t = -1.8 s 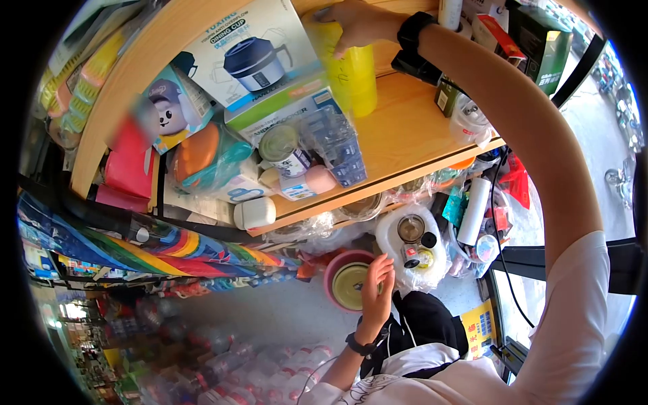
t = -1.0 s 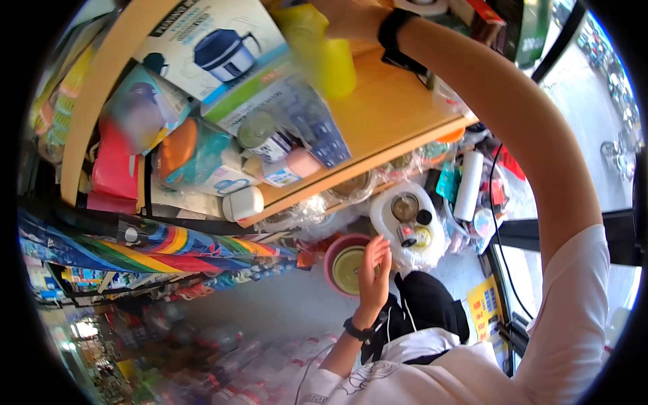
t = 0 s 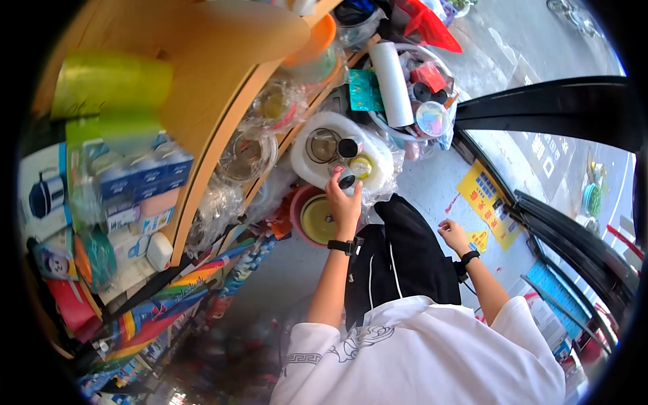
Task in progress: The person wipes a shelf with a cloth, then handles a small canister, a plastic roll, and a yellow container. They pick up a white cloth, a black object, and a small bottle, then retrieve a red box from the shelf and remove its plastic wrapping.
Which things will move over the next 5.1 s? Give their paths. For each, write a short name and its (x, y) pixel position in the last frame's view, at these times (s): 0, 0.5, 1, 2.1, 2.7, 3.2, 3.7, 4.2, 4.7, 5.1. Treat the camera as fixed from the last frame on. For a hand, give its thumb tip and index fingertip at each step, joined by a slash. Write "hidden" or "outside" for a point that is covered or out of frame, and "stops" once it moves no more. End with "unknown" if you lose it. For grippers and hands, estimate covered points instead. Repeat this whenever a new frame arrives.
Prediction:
left hand: (359, 181)/(339, 170) (360, 178)/(336, 159) (359, 175)/(334, 156) (357, 174)/(335, 157) (344, 178)/(325, 168) (346, 180)/(331, 171) (344, 173)/(328, 168) (347, 173)/(330, 170) (342, 179)/(330, 174) (326, 221)/(318, 216)
right hand: (439, 228)/(440, 224) (413, 172)/(413, 166) (373, 146)/(373, 132) (410, 158)/(408, 153) (360, 179)/(360, 153) (362, 175)/(357, 158) (365, 176)/(363, 160) (381, 192)/(377, 176) (424, 223)/(424, 216) (438, 185)/(449, 164)

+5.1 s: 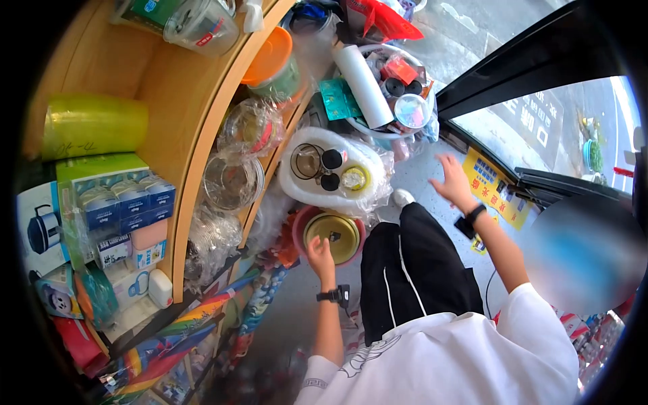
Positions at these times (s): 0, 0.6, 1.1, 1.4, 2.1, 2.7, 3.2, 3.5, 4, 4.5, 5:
round clear tub of colorful items: (412, 111) (409, 110) (434, 125) (426, 118) hidden hidden (46, 113) hidden hidden hidden hidden
left hand: (326, 237)/(317, 234) (345, 271)/(337, 269) (345, 273)/(337, 272) (328, 248)/(321, 245) (312, 273)/(307, 270) (320, 276)/(316, 273) (325, 279)/(321, 276) (326, 274)/(321, 271) (319, 260)/(315, 255) (318, 264)/(314, 260) (315, 255)/(311, 250)
right hand: (431, 175)/(437, 150) (404, 128)/(416, 88) (428, 139)/(439, 96) (439, 163)/(422, 53) unknown

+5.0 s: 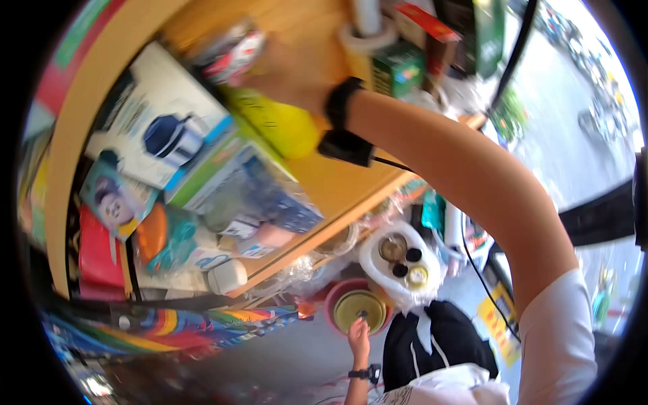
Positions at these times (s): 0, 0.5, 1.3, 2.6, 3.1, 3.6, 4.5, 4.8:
white plastic roll: (455, 229) (455, 229) (455, 229) (455, 229) (455, 229) (455, 229) (452, 209) (452, 209)
clear canister with black lid: hidden (496, 222) (485, 225) (451, 273) (451, 268) (451, 271) (437, 284) (428, 293)
left hand: (365, 319)/(361, 314) (394, 306)/(389, 299) (435, 296)/(429, 290) (460, 277)/(447, 261) (462, 271)/(449, 260) (461, 273)/(449, 263) (448, 285)/(436, 276) (439, 293)/(426, 284)
right hand: (229, 85)/(258, 43) (502, 239)/(502, 225) (482, 228)/(493, 214) (475, 225)/(474, 207) (492, 204)/(499, 194) (482, 199)/(484, 188) (446, 201)/(466, 183) (447, 198)/(465, 182)

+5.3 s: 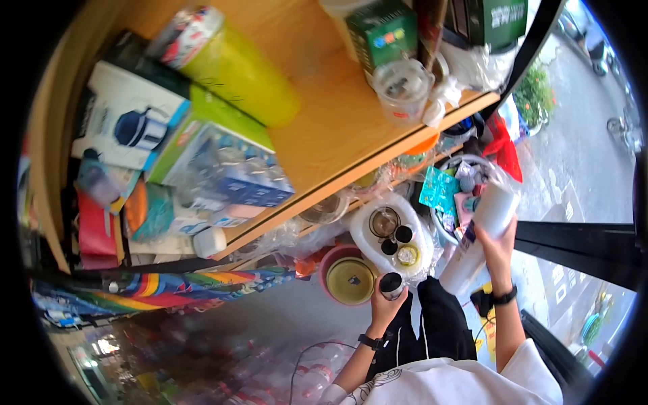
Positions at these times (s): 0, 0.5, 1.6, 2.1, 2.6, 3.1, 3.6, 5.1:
white plastic roll: (479, 239) (349, 110) (280, 46) (287, 43) (293, 43) (297, 42) (286, 47) (286, 47)
clear canister with black lid: (392, 286) (371, 299) (329, 320) (331, 319) (336, 318) (337, 316) (331, 315) (373, 337)
left hand: (407, 284)/(393, 274) (390, 299)/(373, 287) (346, 318)/(331, 308) (346, 316)/(332, 308) (351, 316)/(335, 305) (352, 314)/(335, 304) (349, 315)/(334, 303) (388, 346)/(365, 331)
right hand: (479, 225)/(500, 204) (306, 148)/(399, 12) (260, 53)/outside (285, 56)/(296, 5) (289, 49)/(301, 4) (293, 49)/(298, 8) (296, 70)/(299, 46) (475, 265)/(481, 255)

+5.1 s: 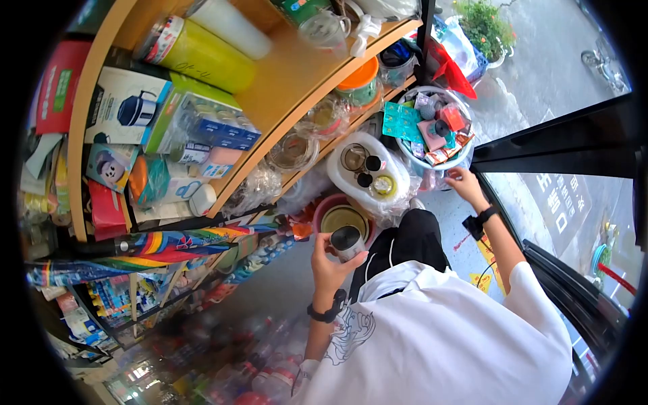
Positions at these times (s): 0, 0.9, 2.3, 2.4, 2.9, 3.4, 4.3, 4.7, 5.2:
clear canister with black lid: (347, 243) (341, 263) (330, 268) (331, 269) (330, 266) (333, 260) (340, 251) stops
left hand: (365, 251)/(339, 238) (357, 265)/(329, 260) (344, 267)/(321, 263) (344, 268)/(321, 265) (343, 265)/(322, 261) (346, 260)/(324, 254) (352, 253)/(330, 245) (354, 251)/(332, 244) (351, 247)/(329, 242)
right hand: (445, 178)/(450, 169) (422, 118)/(426, 99) (413, 126)/(417, 111) (412, 125)/(417, 111) (416, 120)/(418, 108) (420, 120)/(421, 105) (439, 113)/(448, 101) (440, 111)/(447, 104) (441, 111)/(452, 101)

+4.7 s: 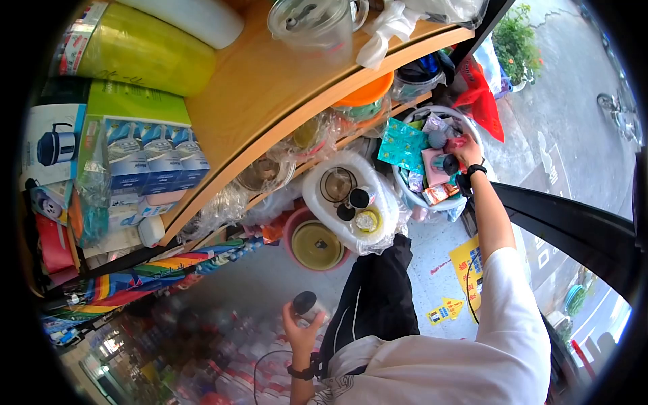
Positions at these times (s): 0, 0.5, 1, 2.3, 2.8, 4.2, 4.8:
clear canister with black lid: (309, 307) (305, 304) (301, 303) (259, 326) (255, 325) (256, 321) (259, 317)
plastic-wrapped red boxes: (458, 145) (463, 148) (482, 158) (170, 1) outside (226, 11) (262, 41)
left hand: (323, 312)/(298, 299) (320, 308)/(294, 295) (314, 308)/(294, 295) (265, 329)/(252, 316) (259, 326)/(248, 317) (263, 323)/(249, 313) (264, 318)/(251, 308)
right hand: (452, 141)/(461, 133) (456, 145)/(471, 133) (482, 155)/(496, 142) (137, 7)/outside outside (210, 4)/outside (245, 23)/outside

